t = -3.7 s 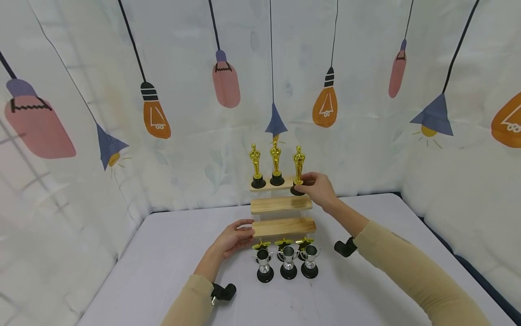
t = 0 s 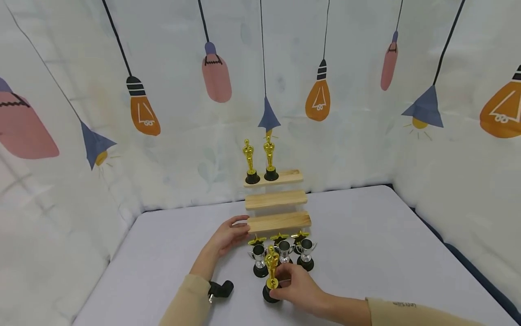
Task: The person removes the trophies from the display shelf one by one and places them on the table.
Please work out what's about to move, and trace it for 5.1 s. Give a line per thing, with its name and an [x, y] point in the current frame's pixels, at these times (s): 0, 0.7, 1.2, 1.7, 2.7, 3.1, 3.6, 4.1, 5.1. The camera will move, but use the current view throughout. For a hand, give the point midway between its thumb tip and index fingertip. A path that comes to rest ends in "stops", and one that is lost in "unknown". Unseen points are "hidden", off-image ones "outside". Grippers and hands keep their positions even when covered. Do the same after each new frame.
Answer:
right hand: [263, 290] [260, 291] [259, 292] [256, 291] [256, 288] [268, 284] [275, 266] [279, 228] [274, 185]

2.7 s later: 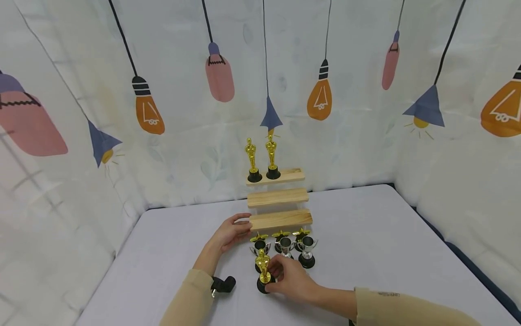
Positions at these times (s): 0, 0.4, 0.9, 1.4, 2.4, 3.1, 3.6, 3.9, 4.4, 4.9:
right hand: [258, 284] [269, 280] [276, 261] [280, 225] [275, 183] [272, 174] [268, 168] stops

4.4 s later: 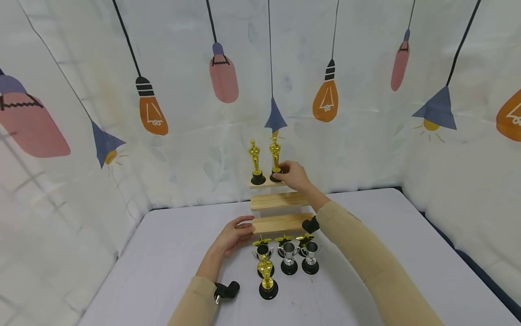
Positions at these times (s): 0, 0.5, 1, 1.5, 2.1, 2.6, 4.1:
gold statuette trophy: [276, 159] [277, 159] [280, 160] [284, 166] [285, 179] [287, 194] [294, 245]
right hand: [267, 170] [269, 169] [271, 172] [274, 177] [276, 192] [278, 209] [285, 261]

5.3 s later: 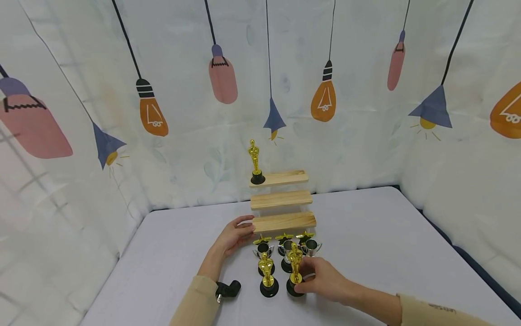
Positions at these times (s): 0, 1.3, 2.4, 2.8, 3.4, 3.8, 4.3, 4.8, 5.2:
right hand: [287, 286] [284, 288] [298, 274] [301, 252] [293, 219] [285, 206] [272, 188] [261, 175] [257, 171]

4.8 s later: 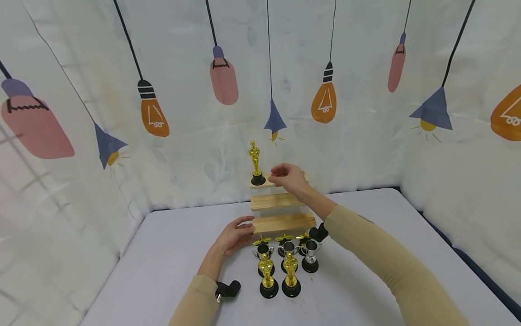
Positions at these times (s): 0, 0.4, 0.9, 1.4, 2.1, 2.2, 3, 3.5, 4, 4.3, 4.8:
gold statuette trophy: [256, 163] [256, 163] [256, 163] [256, 162] [256, 162] [256, 162] [262, 162] [266, 163] [270, 170] [276, 177] [280, 187]
right hand: [262, 176] [257, 172] [252, 171] [248, 173] [248, 173] [248, 173] [254, 173] [258, 174] [261, 182] [266, 190] [271, 201]

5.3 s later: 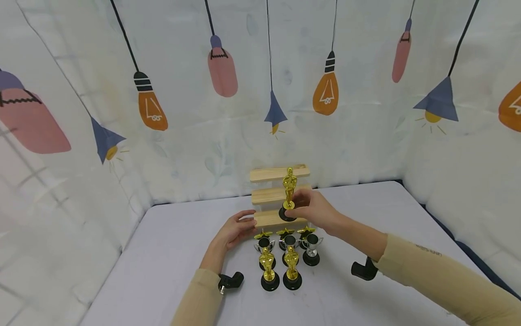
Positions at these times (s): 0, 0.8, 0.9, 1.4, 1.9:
gold statuette trophy: [289, 195] [314, 213] [317, 217] [326, 240] hidden
right hand: [280, 210] [301, 227] [304, 231] [313, 252] unknown

